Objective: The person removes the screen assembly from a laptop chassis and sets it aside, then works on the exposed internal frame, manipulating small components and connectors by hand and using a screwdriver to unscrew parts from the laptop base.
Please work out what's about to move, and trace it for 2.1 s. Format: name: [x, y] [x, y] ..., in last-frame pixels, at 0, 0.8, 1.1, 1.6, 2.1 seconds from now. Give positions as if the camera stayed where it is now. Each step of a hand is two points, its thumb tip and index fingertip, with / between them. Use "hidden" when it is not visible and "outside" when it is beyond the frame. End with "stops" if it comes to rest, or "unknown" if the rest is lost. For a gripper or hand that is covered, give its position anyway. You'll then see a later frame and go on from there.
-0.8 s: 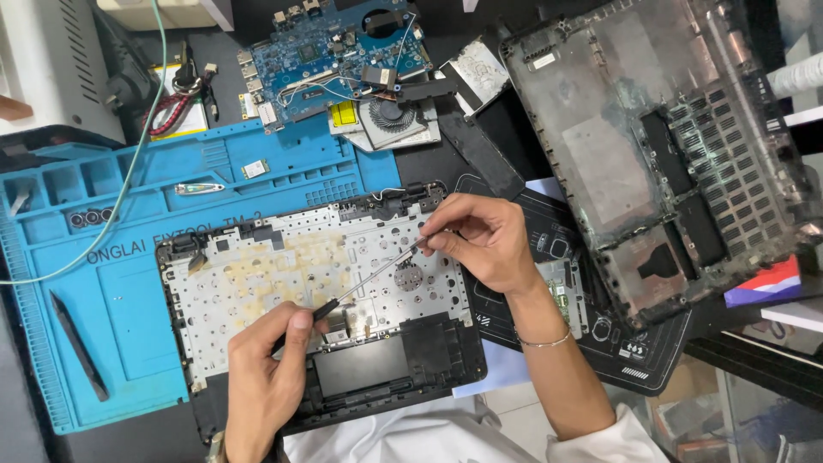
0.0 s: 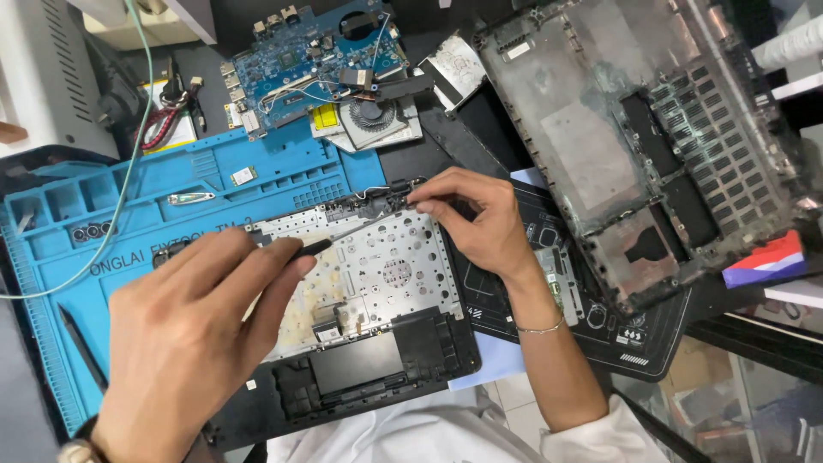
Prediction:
left hand: [299, 263]/[287, 248] [365, 212]/[367, 206] [414, 207]/[414, 188] [429, 194]/[407, 191] [432, 192]/[418, 182]
right hand: [422, 203]/[417, 190] [433, 202]/[430, 166] [441, 200]/[438, 172] [437, 204]/[441, 179] [437, 203]/[442, 181]

